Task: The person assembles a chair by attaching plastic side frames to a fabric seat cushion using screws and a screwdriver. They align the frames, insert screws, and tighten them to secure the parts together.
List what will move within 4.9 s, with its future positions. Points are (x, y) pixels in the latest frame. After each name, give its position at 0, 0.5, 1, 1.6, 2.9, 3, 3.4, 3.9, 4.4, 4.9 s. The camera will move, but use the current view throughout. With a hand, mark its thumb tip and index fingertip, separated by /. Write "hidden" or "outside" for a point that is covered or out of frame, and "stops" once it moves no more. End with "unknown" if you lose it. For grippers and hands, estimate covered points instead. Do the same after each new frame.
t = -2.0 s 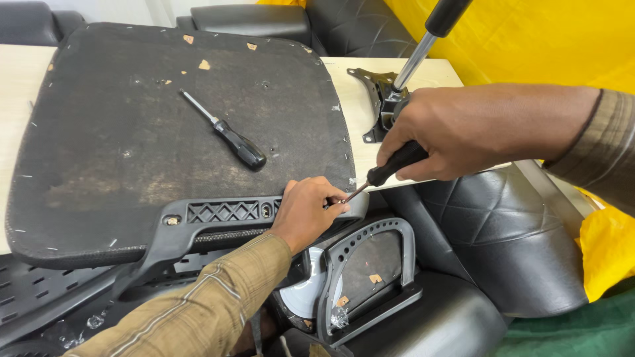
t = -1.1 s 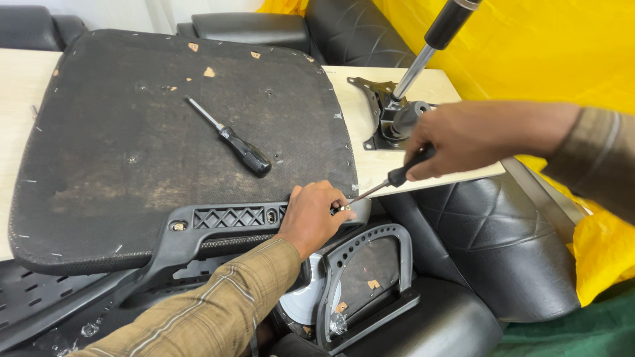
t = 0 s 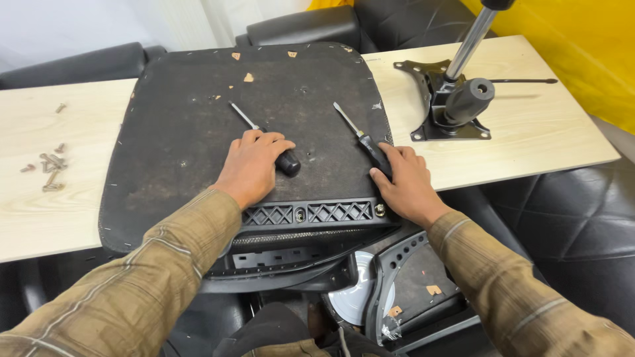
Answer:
long metal bolt: (380, 209) (370, 210) (376, 209) (377, 208) (197, 166) (179, 168) (130, 180) stops
black plastic armrest frame: (276, 218) (264, 223) (263, 222) (263, 221) (267, 220) (267, 219) (269, 219) (267, 219) (265, 220) (258, 217)
left hand: (270, 165)/(293, 144) (363, 240)/(349, 196) (361, 237)/(348, 199) (366, 237)/(351, 199) (202, 170)/(197, 168) (177, 172)/(168, 169) (51, 189)/(38, 179) (61, 174)/(59, 174) (42, 137)/(37, 132) (343, 183)/(342, 174)
right hand: (374, 172)/(381, 143) (371, 212)/(379, 207) (379, 214)/(370, 201) (379, 210)/(380, 206) (285, 243)/(281, 195) (288, 259)/(273, 193) (290, 240)/(277, 199) (287, 240)/(273, 198) (287, 242)/(273, 197) (370, 228)/(395, 174)

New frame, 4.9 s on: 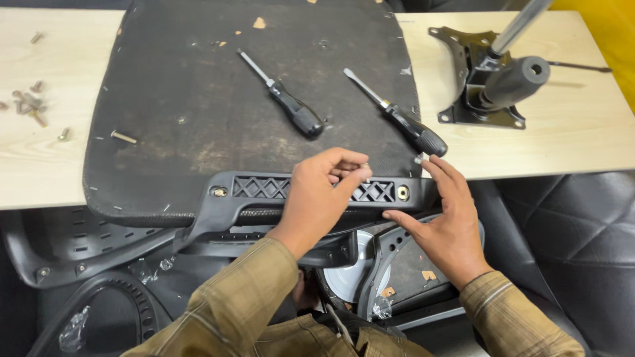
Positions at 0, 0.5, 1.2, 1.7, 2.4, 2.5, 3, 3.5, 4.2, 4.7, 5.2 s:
black-handled Phillips screwdriver: (282, 95) (282, 95) (282, 95) (282, 95) (282, 95) (282, 95) (282, 95) (288, 111) (530, 174) (516, 185) (493, 187)
metal bolt: (364, 167) (400, 178) (407, 198) (405, 199) (404, 195) (403, 195) (401, 197) (401, 197) (403, 194) (394, 195) (394, 194)
black plastic armrest frame: (270, 193) (296, 195) (299, 200) (297, 205) (295, 208) (294, 208) (295, 209) (303, 210) (312, 216) (300, 212) (298, 212)
left hand: (370, 167)/(368, 157) (406, 186)/(401, 177) (413, 202)/(413, 196) (404, 198)/(411, 194) (417, 205)/(414, 192) (415, 202)/(411, 193) (396, 178)/(405, 166) (299, 130)/(317, 111) (420, 209)/(419, 176) (409, 202)/(408, 192) (411, 203)/(407, 195)
right hand: (390, 217)/(425, 161) (405, 217)/(434, 176) (407, 217)/(430, 175) (403, 220)/(428, 177) (403, 218)/(427, 175) (402, 219)/(425, 177) (401, 222)/(424, 178) (401, 222)/(428, 173) (545, 164)/(594, 125) (529, 177)/(578, 137) (504, 200)/(548, 109)

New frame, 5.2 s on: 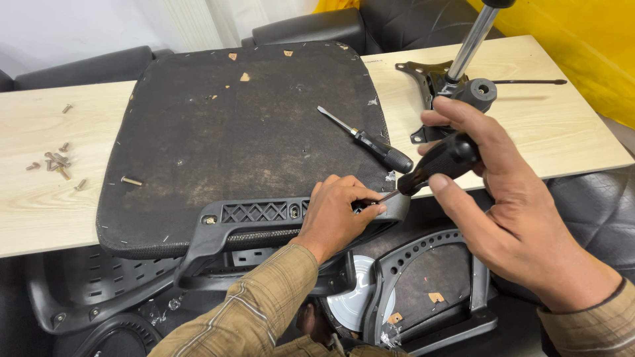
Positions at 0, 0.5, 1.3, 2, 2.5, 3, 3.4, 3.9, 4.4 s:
black-handled Phillips screwdriver: (419, 178) (396, 172) (405, 161) (409, 163) (410, 155) (405, 151) (411, 158) (404, 155) (403, 156)
left hand: (383, 210)/(380, 204) (381, 212)/(374, 204) (406, 196)/(390, 176) (413, 187)/(416, 150) (417, 179)/(413, 152) (414, 179)/(408, 154) (412, 187)/(408, 159) (411, 180)/(403, 156) (409, 182)/(411, 152)
right hand: (435, 188)/(442, 108) (417, 173)/(401, 124) (415, 134)/(424, 93) (410, 147)/(412, 103) (400, 124)/(407, 97) (403, 148)/(402, 101) (404, 159)/(405, 119) (413, 161)/(402, 116) (428, 163)/(413, 106)

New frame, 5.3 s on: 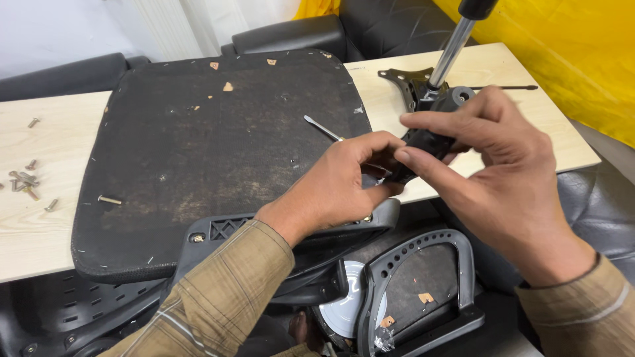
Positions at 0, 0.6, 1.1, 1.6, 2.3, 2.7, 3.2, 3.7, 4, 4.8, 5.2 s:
black-handled Phillips screwdriver: (406, 167) (392, 156) (392, 162) (401, 164) (393, 165) (396, 165) (392, 155) (387, 159) (393, 158) (391, 158) (384, 157)
left hand: (406, 195)/(409, 160) (399, 178)/(392, 152) (397, 187)/(399, 142) (398, 190)/(396, 157) (399, 189)/(401, 146) (400, 193)/(402, 153) (403, 184)/(393, 153) (394, 180)/(394, 152) (396, 185)/(391, 165) (397, 178)/(386, 155) (393, 176)/(387, 145)
right hand: (403, 153)/(408, 111) (396, 156)/(392, 98) (393, 162)/(383, 115) (392, 148)/(397, 109) (390, 160)/(387, 121) (391, 152)/(390, 117) (389, 142)/(390, 95) (403, 155)/(393, 105) (384, 138)/(400, 101) (407, 154)/(389, 94) (395, 151)/(385, 104)

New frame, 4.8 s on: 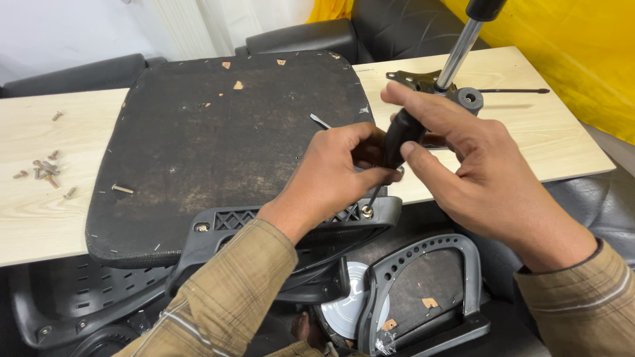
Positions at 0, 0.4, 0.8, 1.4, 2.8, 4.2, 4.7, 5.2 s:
black-handled Phillips screwdriver: (393, 156) (386, 155) (389, 154) (400, 162) (387, 144) (400, 140) (405, 144) (414, 144)
left hand: (399, 176)/(389, 153) (395, 175)/(390, 143) (389, 172)/(392, 145) (398, 182)/(402, 155) (422, 155)/(415, 153) (438, 150)/(421, 154) (451, 139)/(424, 138) (444, 157)/(436, 159)
right hand: (407, 151)/(391, 92) (396, 147)/(386, 102) (400, 151)/(395, 102) (391, 145)/(398, 109) (383, 147)/(385, 98) (405, 138)/(423, 108) (399, 152)/(411, 120) (403, 139)/(432, 130)

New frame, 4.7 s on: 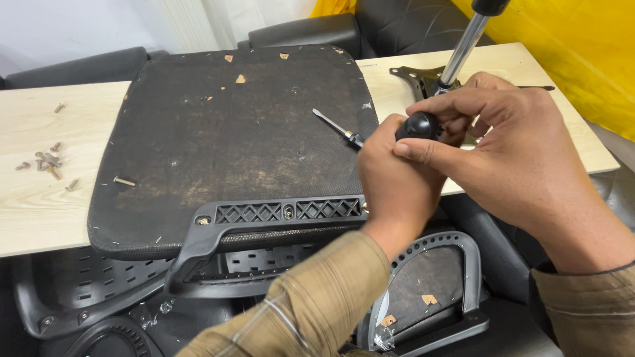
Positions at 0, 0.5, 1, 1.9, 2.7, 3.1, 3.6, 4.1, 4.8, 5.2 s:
black-handled Phillips screwdriver: (409, 142) (417, 142) (378, 158) (203, 188) (201, 177) (195, 166) (188, 164) (193, 170) (211, 154) (221, 156)
left hand: (455, 138)/(428, 136) (447, 155)/(439, 158) (357, 200)/(336, 166) (238, 227)/(233, 218) (235, 193)/(214, 151) (244, 180)/(249, 154) (237, 178)/(236, 149) (237, 183)/(240, 148) (257, 171)/(258, 150) (260, 174)/(262, 163)
right hand: (403, 150)/(415, 118) (407, 137)/(436, 128) (380, 158)/(385, 122) (209, 190)/(192, 130) (180, 159)/(174, 113) (176, 172)/(158, 136) (159, 180)/(156, 142) (164, 178)/(158, 139) (174, 160)/(186, 130) (195, 153)/(207, 126)

